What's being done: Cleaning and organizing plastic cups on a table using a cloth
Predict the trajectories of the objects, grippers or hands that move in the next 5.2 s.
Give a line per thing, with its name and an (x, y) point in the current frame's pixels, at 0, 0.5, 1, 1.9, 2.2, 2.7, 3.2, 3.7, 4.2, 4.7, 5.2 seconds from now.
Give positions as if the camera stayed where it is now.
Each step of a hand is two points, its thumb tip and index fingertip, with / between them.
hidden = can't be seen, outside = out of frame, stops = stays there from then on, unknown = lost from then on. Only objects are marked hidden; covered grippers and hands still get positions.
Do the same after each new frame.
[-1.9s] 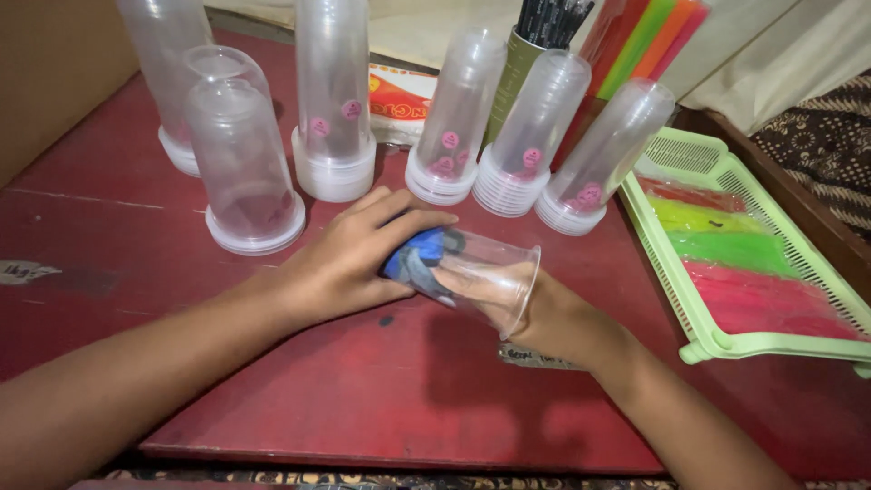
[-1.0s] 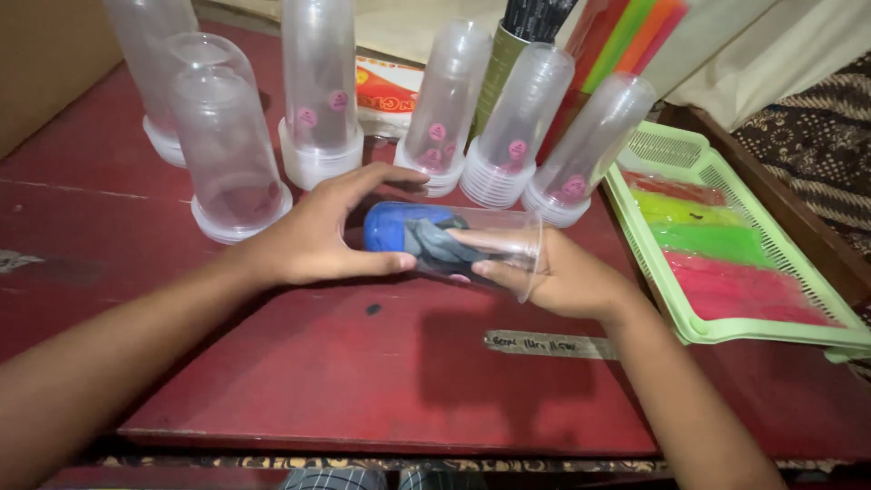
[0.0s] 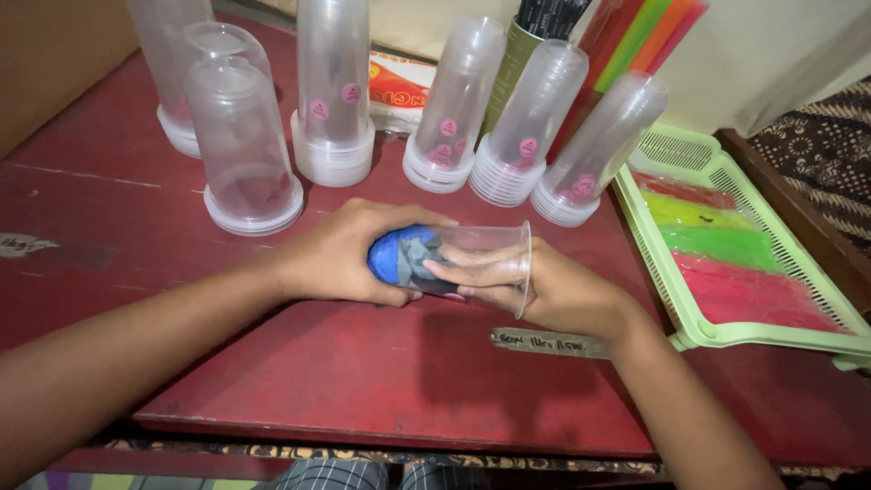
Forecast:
clear plastic cup with pink sticker: (455, 265) (470, 282) (476, 263) (452, 249) (454, 246) (452, 247) (442, 213) (392, 156) (398, 132) (428, 188) (458, 175)
blue and grey cloth: (408, 259) (418, 283) (422, 255) (405, 218) (407, 212) (402, 214) (422, 206) (509, 244) (509, 251) stops
left hand: (418, 302)/(456, 226) (423, 314)/(469, 239) (440, 299)/(468, 170) (410, 184)/(416, 194) (406, 189)/(416, 178) (400, 203)/(411, 170) (398, 192)/(398, 154) (344, 139)/(319, 80) (355, 140)/(302, 70) (366, 170)/(354, 108) (457, 259)/(407, 110)
right hand: (464, 295)/(426, 270) (458, 299)/(421, 282) (457, 296)/(433, 269) (455, 270)/(404, 258) (462, 264)/(411, 255) (451, 276)/(416, 261) (491, 255)/(481, 242) (589, 243)/(588, 251) (570, 203)/(569, 167) (475, 249)/(499, 170) (469, 265)/(492, 166)

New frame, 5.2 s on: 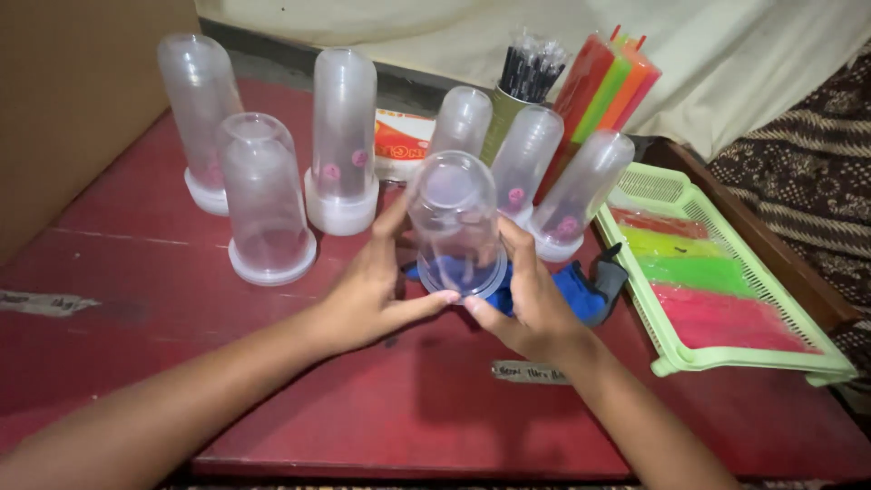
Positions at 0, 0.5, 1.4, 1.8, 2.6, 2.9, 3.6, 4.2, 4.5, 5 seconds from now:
clear plastic cup with pink sticker: (457, 225) (499, 231) (506, 71) (497, 82) (451, 133) (439, 148) (451, 146) stops
short stack of clear plastic cups: (264, 200) (264, 200) (264, 200) (264, 200) (264, 200) (264, 200) (264, 200) (281, 202) (328, 185) (380, 163)
left hand: (460, 298)/(413, 176) (452, 319)/(454, 217) (424, 294)/(441, 228) (429, 294)/(443, 232) (420, 295)/(444, 239) (419, 300)/(446, 248) (315, 162)/(305, 134) (290, 140)/(264, 105) (239, 117)/(240, 82) (340, 200)/(289, 105)
right hand: (470, 302)/(486, 215) (471, 282)/(516, 191) (485, 63)/(552, 24) (478, 81)/(554, 18) (450, 118)/(458, 60) (445, 138)/(455, 86) (411, 218)/(425, 200) (405, 279)/(413, 259) (421, 273)/(423, 199) (456, 248)/(438, 206)

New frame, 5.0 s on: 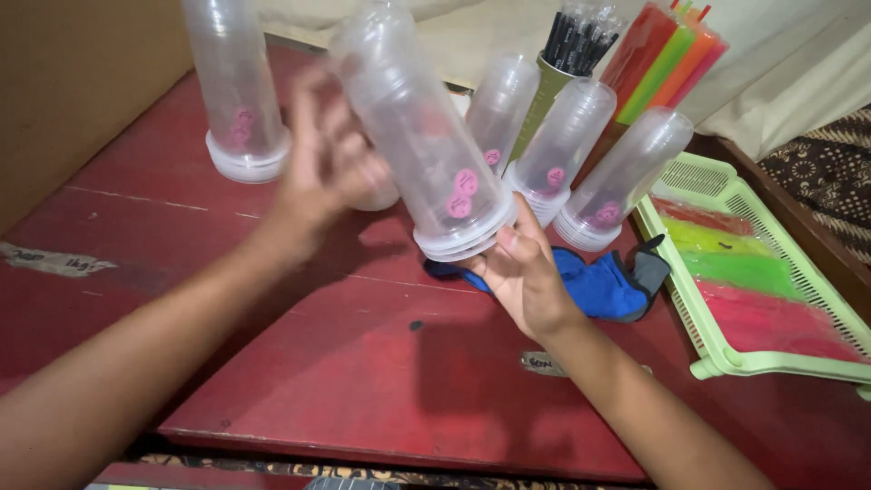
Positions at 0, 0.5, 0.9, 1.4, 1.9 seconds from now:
short stack of clear plastic cups: (419, 136) (334, 83) (275, 39) (324, 124) (329, 180)
clear plastic cup with pink sticker: hidden (439, 215) (464, 191) (466, 183) (454, 186)
left hand: (381, 171)/(327, 63) (399, 164)/(337, 88) (314, 90)/outside (332, 218)/(333, 98) (300, 258)/(329, 180)
right hand: (499, 233)/(479, 187) (487, 253)/(470, 210) (525, 229)/(487, 199) (528, 222)/(483, 208) (506, 235)/(480, 218)

